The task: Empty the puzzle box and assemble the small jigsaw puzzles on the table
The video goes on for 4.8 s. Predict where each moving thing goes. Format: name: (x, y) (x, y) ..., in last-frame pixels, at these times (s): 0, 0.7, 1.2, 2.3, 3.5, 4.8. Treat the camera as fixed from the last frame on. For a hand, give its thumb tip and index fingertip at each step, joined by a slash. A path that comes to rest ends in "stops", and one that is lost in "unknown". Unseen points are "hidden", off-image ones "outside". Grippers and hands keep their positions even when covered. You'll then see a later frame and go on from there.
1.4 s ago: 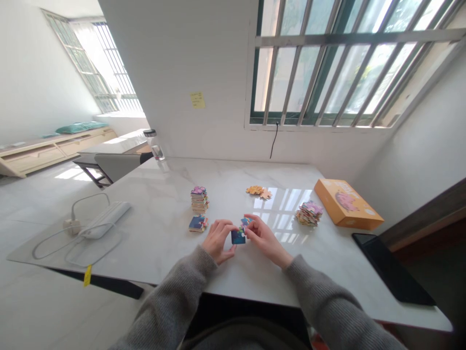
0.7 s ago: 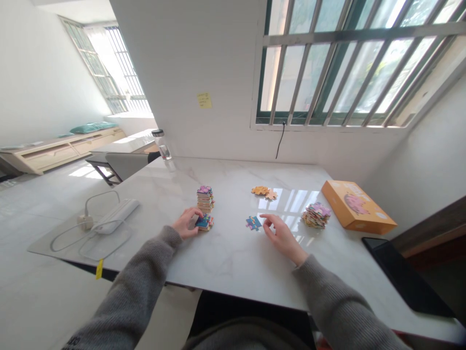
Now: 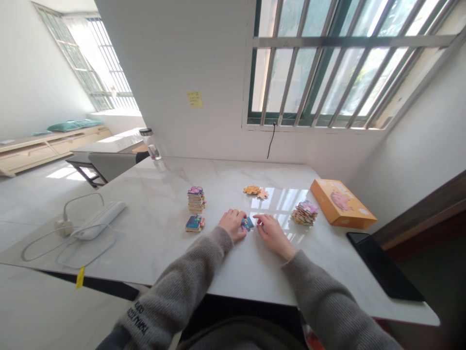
blue patterned edge puzzle piece: (248, 224) (252, 225) (215, 193) (195, 189) stops
small pile of orange-backed puzzle pieces: (255, 192) (255, 192) (255, 192) (255, 192) (256, 229) (249, 223)
left hand: (243, 229)/(245, 220) (249, 233)/(252, 223) (211, 202)/(212, 198) (220, 200)/(222, 195) (260, 239)/(261, 219) (240, 218)/(241, 209)
right hand: (260, 225)/(253, 218) (255, 219)/(253, 215) (260, 218)/(259, 208) (259, 221)/(255, 212) (272, 214)/(270, 204) (257, 228)/(256, 215)

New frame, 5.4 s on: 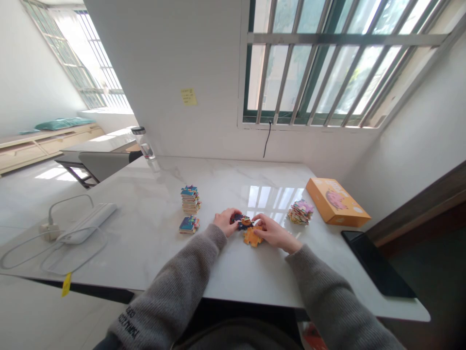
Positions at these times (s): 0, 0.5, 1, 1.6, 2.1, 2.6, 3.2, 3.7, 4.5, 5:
light turquoise puzzle piece: hidden hidden (256, 227) (262, 218) (252, 223) (258, 217) (306, 206) stops
left hand: (237, 223)/(240, 215) (239, 221)/(241, 214) (239, 221)/(238, 212) (241, 229)/(240, 211) (246, 232)/(249, 214) (246, 228)/(245, 205) (239, 226)/(240, 215) (240, 229)/(241, 218) (243, 229)/(245, 218) (243, 229)/(248, 218)
right hand: (254, 231)/(251, 224) (255, 226)/(250, 216) (254, 229)/(248, 217) (260, 222)/(262, 206) (251, 232)/(248, 210) (259, 224)/(257, 213) (303, 209)/(308, 208) (259, 222)/(260, 218) (253, 225)/(252, 215) (255, 221)/(253, 214)

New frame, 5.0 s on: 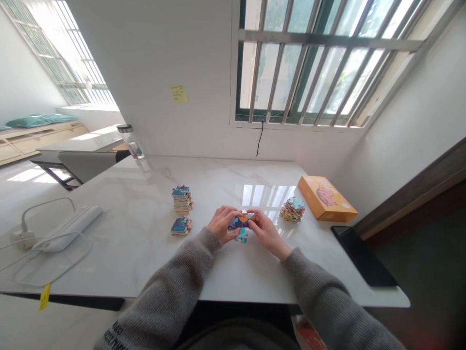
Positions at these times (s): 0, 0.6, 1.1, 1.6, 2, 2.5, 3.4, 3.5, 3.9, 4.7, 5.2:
orange and navy edge puzzle piece: (242, 219) (211, 211) (179, 187) (180, 188) (180, 189) (180, 189) hidden hidden hidden hidden hidden
navy edge puzzle piece: hidden (231, 221) (231, 221) (231, 221) (233, 222) (245, 225) (184, 192) (181, 188) stops
left hand: (237, 228)/(241, 217) (204, 218)/(206, 213) (173, 194)/(176, 188) (192, 199)/(195, 196) (233, 229)/(237, 221) (247, 238)/(246, 226) (179, 199)/(181, 193) (173, 194)/(175, 188) (176, 194)/(180, 187) (232, 224)/(234, 218) (230, 226)/(232, 216)
right hand: (249, 220)/(247, 213) (251, 223)/(246, 218) (250, 226)/(244, 220) (250, 226)/(244, 221) (249, 229)/(242, 225) (250, 219)/(249, 214) (252, 221)/(251, 208) (252, 220)/(250, 208) (252, 222)/(250, 208) (251, 225)/(245, 216) (250, 225)/(245, 217)

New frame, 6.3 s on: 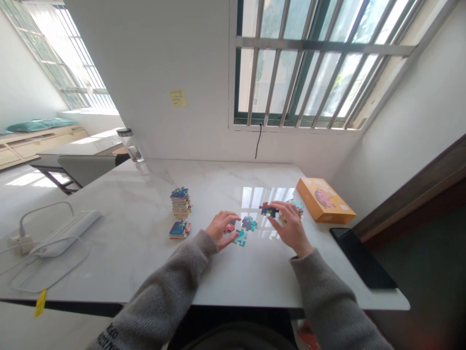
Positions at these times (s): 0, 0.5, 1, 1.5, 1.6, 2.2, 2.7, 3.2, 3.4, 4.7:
dark purple puzzle piece: (269, 210) (296, 206) (295, 205) (295, 205) hidden hidden hidden hidden hidden hidden
turquoise and white puzzle piece: (240, 237) (240, 237) (241, 234) (268, 207) (294, 204) (294, 205) (294, 205) (294, 205) (294, 205) hidden
purple and teal puzzle piece: (249, 224) (249, 224) (249, 224) (249, 224) (249, 224) (249, 224) (247, 225) (244, 228) (244, 225) (294, 205)
left hand: (237, 234)/(241, 221) (233, 243)/(241, 233) (237, 242)/(237, 232) (236, 233)/(239, 218) (234, 231)/(238, 219) (229, 233)/(230, 219) (232, 228)/(234, 221) (237, 233)/(240, 225) (239, 231)/(239, 225) (234, 234)/(239, 220)
right hand: (270, 216)/(269, 207) (295, 207)/(294, 202) (263, 226)/(257, 217) (273, 216)/(272, 207) (292, 208)/(295, 200) (262, 221)/(260, 216) (250, 229)/(246, 220) (249, 234)/(240, 222) (249, 233)/(244, 226) (255, 233)/(250, 219)

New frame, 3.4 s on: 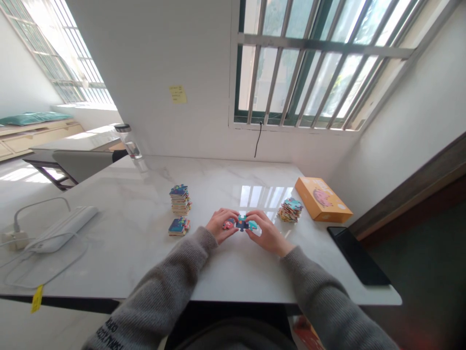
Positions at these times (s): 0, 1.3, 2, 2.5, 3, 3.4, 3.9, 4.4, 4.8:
purple and teal puzzle piece: (243, 223) (293, 203) (293, 203) hidden hidden hidden hidden hidden hidden
teal puzzle piece: (252, 226) (250, 225) (245, 230) (296, 201) stops
red and navy edge puzzle piece: (229, 225) (229, 225) (229, 225) (229, 225) (229, 225) (232, 224) (234, 225) (232, 222) (183, 193)
left hand: (238, 229)/(238, 222) (233, 232)/(238, 217) (235, 235)/(237, 230) (228, 223)/(230, 211) (228, 230)/(225, 215) (229, 229)/(233, 222) (231, 232)/(235, 222) (224, 228)/(228, 223) (179, 200)/(179, 193)
right hand: (248, 230)/(243, 223) (254, 231)/(249, 217) (248, 236)/(244, 228) (296, 203)/(300, 200) (262, 218)/(258, 212) (238, 233)/(236, 227) (241, 231)/(237, 223) (246, 226)/(243, 211) (246, 228)/(242, 212)

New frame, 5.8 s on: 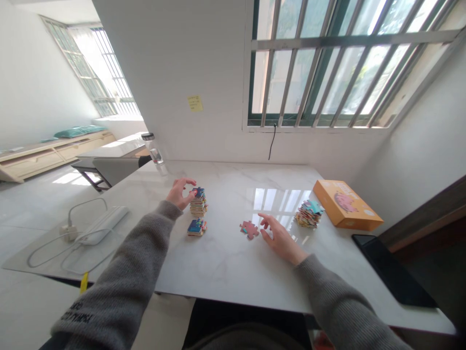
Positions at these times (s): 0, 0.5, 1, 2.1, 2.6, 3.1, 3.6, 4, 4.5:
pink puzzle piece: (265, 223) (258, 230) (255, 231) (307, 202) (315, 208) (313, 206) hidden hidden hidden
pink puzzle piece with blue tip: (249, 229) (250, 230) (249, 231) (251, 229) (252, 231) (257, 231) (314, 201) stops
left hand: (195, 193)/(196, 186) (253, 240)/(251, 225) (249, 237)/(251, 225) (244, 234)/(246, 228) (247, 237)/(246, 231) (250, 238)/(246, 233) (249, 235)/(254, 222) (249, 235)/(254, 224) (246, 238)/(250, 239)
right hand: (263, 230)/(258, 216) (262, 233)/(255, 232) (259, 238)/(253, 225) (306, 208)/(308, 204) (313, 209)/(313, 207) (260, 241)/(257, 231) (316, 206)/(318, 202) (315, 209)/(315, 205) (265, 238)/(256, 232)

